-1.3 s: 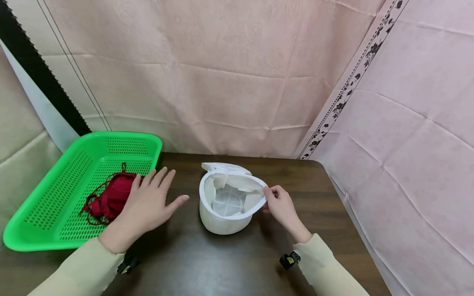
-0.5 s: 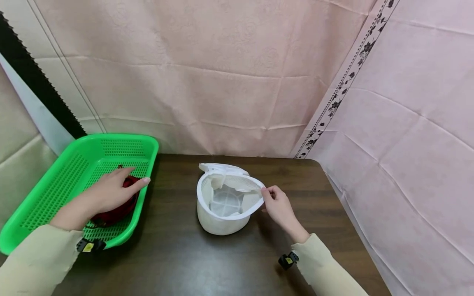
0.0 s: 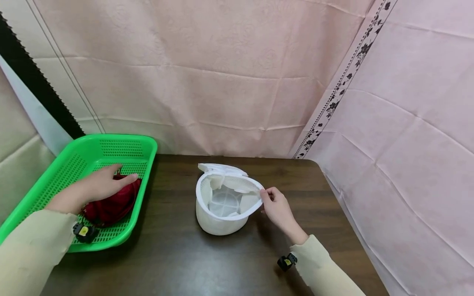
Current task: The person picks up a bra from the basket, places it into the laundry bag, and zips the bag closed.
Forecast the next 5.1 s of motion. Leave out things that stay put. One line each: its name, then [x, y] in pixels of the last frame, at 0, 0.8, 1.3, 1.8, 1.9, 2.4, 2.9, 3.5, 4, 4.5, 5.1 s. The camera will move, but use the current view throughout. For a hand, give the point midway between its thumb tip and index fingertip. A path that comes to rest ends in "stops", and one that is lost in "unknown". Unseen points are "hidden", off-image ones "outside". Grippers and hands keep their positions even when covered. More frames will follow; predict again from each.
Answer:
red bra: [114, 205] [116, 205] [120, 201] [120, 201] [120, 201] [119, 193] [120, 178] [140, 160] [164, 159] [190, 159] [219, 169]
left hand: [127, 171] [118, 188] [116, 191] [115, 194] [114, 192] [111, 179] [109, 164] [124, 147] [147, 146] [173, 145] [203, 151]

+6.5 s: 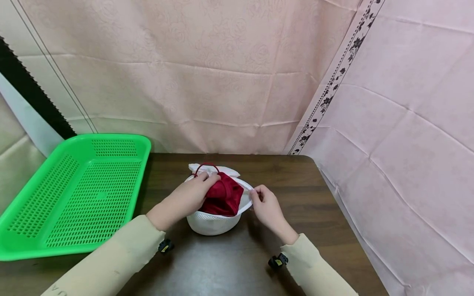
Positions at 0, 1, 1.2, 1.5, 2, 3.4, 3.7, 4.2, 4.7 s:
red bra: [221, 195] [216, 199] [218, 199] [217, 199] [216, 200] [213, 200] stops
left hand: [212, 186] [206, 195] [208, 193] [209, 196] [207, 194] [193, 174] [191, 176] [185, 172] [174, 168]

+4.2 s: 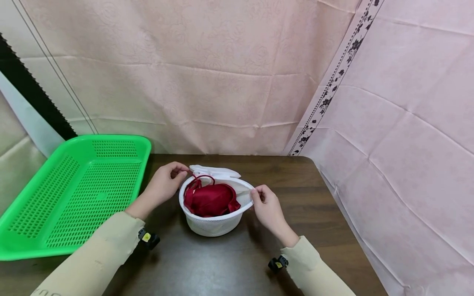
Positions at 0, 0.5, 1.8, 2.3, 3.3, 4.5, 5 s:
red bra: [212, 200] [211, 200] [215, 201] [220, 201] [220, 205] [212, 205] [212, 205]
left hand: [185, 172] [174, 169] [211, 187] [214, 201] [214, 201] [192, 162] [193, 166]

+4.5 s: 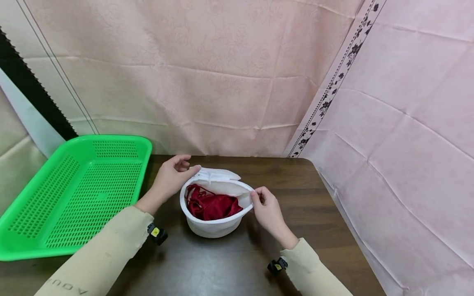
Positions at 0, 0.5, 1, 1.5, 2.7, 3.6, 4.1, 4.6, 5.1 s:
left hand: [194, 162] [194, 167] [193, 169] [193, 172] [196, 167] [198, 167] [197, 162] [198, 170] [199, 172]

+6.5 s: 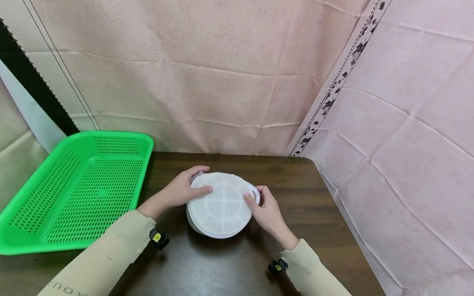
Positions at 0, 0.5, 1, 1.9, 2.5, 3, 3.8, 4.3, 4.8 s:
white mesh laundry bag: [220, 206] [219, 209] [219, 213] [222, 222] [221, 226] [220, 227] [218, 226] stops
left hand: [209, 179] [214, 183] [220, 187] [226, 196] [224, 195] [224, 196] [221, 194] [218, 191] [218, 189]
right hand: [247, 194] [245, 196] [245, 195] [240, 191] [237, 195] [237, 197] [240, 198] [243, 198] [245, 196]

